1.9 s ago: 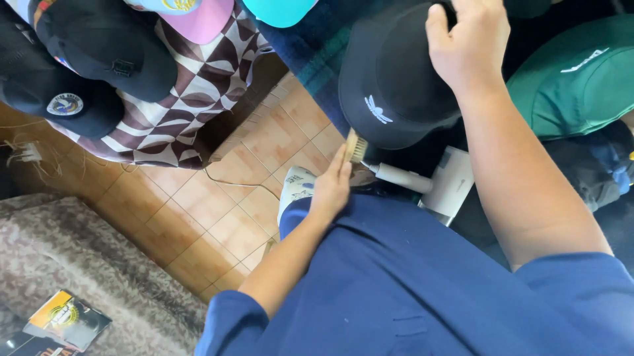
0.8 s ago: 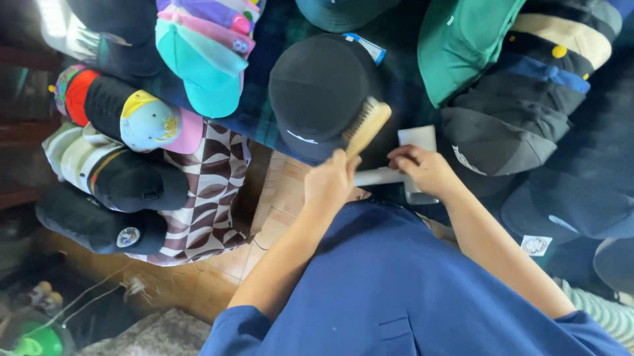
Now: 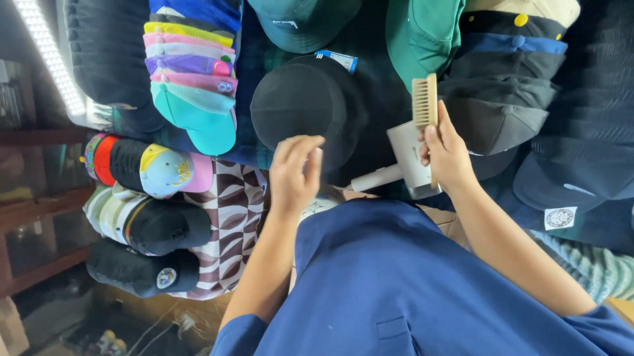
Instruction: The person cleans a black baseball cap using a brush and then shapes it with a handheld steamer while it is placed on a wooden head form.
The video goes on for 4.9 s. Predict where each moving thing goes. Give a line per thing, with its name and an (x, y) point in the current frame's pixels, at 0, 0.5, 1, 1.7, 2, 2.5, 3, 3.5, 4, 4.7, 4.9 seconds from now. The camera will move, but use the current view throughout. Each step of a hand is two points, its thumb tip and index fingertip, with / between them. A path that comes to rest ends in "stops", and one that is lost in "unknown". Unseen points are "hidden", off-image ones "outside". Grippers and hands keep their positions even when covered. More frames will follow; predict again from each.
wooden bristle brush: (428, 119) (358, 111) (346, 132) (346, 97) (326, 65) (314, 51) (278, 63) (355, 99) (341, 76) (259, 183) (247, 157)
left hand: (316, 149)/(323, 140) (284, 102)/(283, 73) (286, 115)/(280, 76) (287, 115)/(282, 76) (269, 114)/(261, 86) (272, 107)/(262, 81) (273, 107)/(271, 89) (274, 108)/(266, 82) (281, 128)/(264, 89) (229, 133)/(237, 125) (233, 161)/(241, 153)
right hand: (430, 126)/(439, 104) (363, 134)/(370, 110) (351, 155)/(367, 136) (351, 138)/(358, 109) (341, 91)/(334, 69) (327, 65)/(314, 59) (290, 63)/(286, 72) (378, 128)/(377, 104) (359, 102)/(363, 79) (273, 197)/(288, 186) (255, 165)/(269, 156)

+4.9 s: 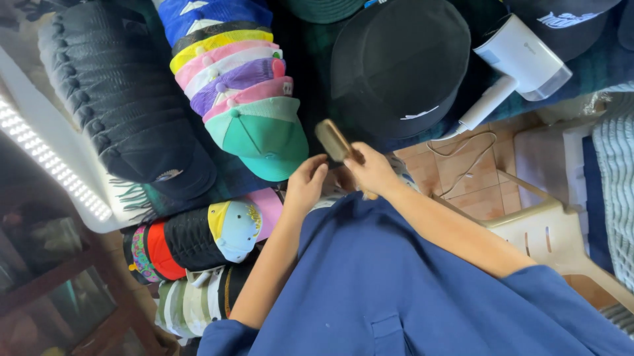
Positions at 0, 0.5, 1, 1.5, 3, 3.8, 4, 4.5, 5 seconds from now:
wooden bristle brush: (343, 151) (328, 116) stops
left hand: (326, 165)/(327, 155) (318, 180)/(320, 169) (327, 96)/(316, 87) (322, 72)/(333, 84) (369, 145)/(375, 134) (376, 135)/(385, 120) (374, 143)/(405, 131) (341, 142)/(354, 137) (442, 55)/(444, 25)
right hand: (343, 162)/(348, 147) (339, 143)/(343, 145) (473, 47)/(472, 43) (436, 27)/(426, 43) (357, 13)/(361, 20) (353, 9)/outside outside (506, 89)/(507, 105) (484, 87)/(491, 93)

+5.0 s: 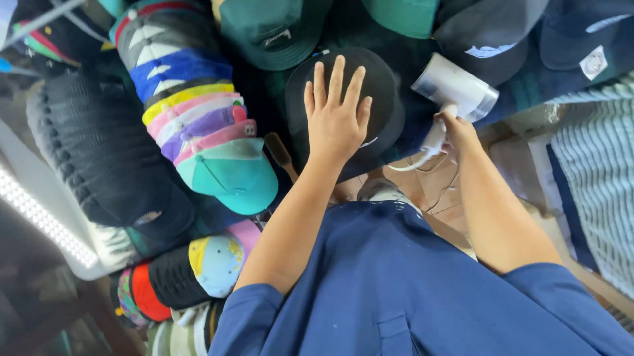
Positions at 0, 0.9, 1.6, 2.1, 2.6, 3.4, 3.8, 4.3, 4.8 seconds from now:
white handheld steamer: (452, 96) (455, 84) (447, 29) (428, 11) (415, 15) (459, 102) (429, 162) (407, 187) (309, 199)
left hand: (366, 96)/(363, 72) (368, 95)/(364, 63) (355, 72)/(337, 49) (358, 74)/(339, 51) (357, 70)/(340, 49) (357, 80)/(342, 54) (359, 148)/(351, 119) (405, 227)/(377, 182) (328, 206)/(314, 193)
right hand: (430, 112)/(440, 116) (451, 123)/(450, 120) (459, 72)/(451, 67) (451, 43)/(441, 39) (430, 50)/(427, 46) (447, 140)/(448, 137) (413, 185)/(413, 187) (388, 213)/(400, 200) (373, 203)/(365, 192)

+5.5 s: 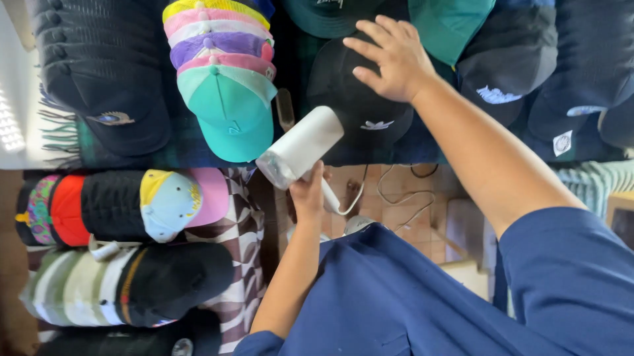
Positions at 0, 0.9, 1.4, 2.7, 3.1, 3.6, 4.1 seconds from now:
white handheld steamer: (302, 153) (332, 164) (334, 164) (303, 28) outside outside outside
black hat with white logo: (359, 94) (359, 94) (359, 94) (377, 89) (380, 83) (369, 86) (378, 89)
left hand: (320, 165)/(320, 167) (354, 170)/(345, 170) (354, 171)/(335, 162) (308, 48)/(301, 64) (334, 9)/(323, 17) outside (387, 34)/(351, 28)
right hand: (356, 70)/(346, 40) (361, 78)/(347, 47) (359, 76)/(347, 46) (409, 50)/(408, 27) (407, 43)/(409, 24) (405, 46)/(411, 26) (410, 66)/(419, 45)

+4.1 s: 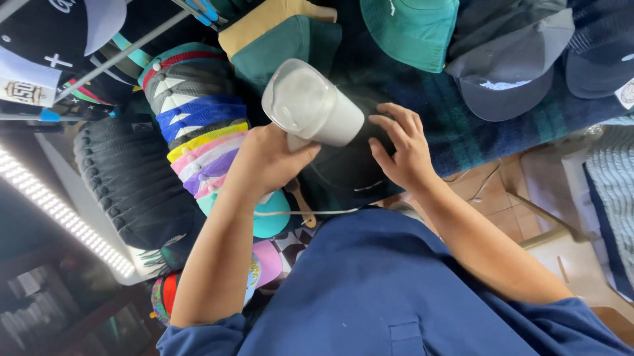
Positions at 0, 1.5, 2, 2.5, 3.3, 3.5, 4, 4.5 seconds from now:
white handheld steamer: (311, 109) (317, 161) (350, 193) (332, 140) (370, 140) (338, 125) (361, 175) (466, 157)
black hat with white logo: (355, 153) (375, 152) (360, 142) (375, 161) (347, 148) (346, 151) (340, 143) (351, 139)
left hand: (323, 146)/(295, 140) (333, 182)/(305, 190) (359, 216)/(334, 227) (351, 169)/(324, 154) (343, 189)/(301, 146) (340, 188)/(304, 149) (327, 185)/(306, 155) (309, 167)/(302, 153)
right hand: (370, 137)/(370, 117) (404, 132)/(396, 114) (406, 128)/(382, 107) (368, 184)/(375, 139) (359, 176)/(386, 168) (338, 166)/(367, 141) (366, 208)/(391, 182) (451, 180)/(458, 180)

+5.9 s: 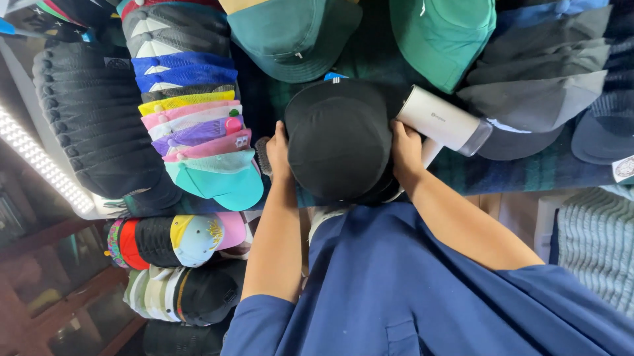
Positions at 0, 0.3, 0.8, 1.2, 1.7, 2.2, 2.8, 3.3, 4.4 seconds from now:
black hat with white logo: (339, 141) (345, 146) (346, 143) (346, 153) (341, 155) (346, 142) (349, 142) (349, 140) (324, 150)
left hand: (279, 124)/(293, 134) (289, 134)/(294, 131) (276, 103)/(276, 96) (353, 77)/(345, 84) (346, 70)/(339, 83) (291, 114)/(289, 101) (285, 129)/(301, 135) (287, 130)/(299, 132) (316, 150)/(314, 126)
right hand: (392, 119)/(387, 123) (396, 128)/(391, 132) (414, 149)/(407, 143) (387, 192)/(375, 190) (381, 192)/(376, 192) (411, 168)/(417, 160) (394, 129)/(393, 133) (390, 128)/(396, 124) (352, 146)/(349, 119)

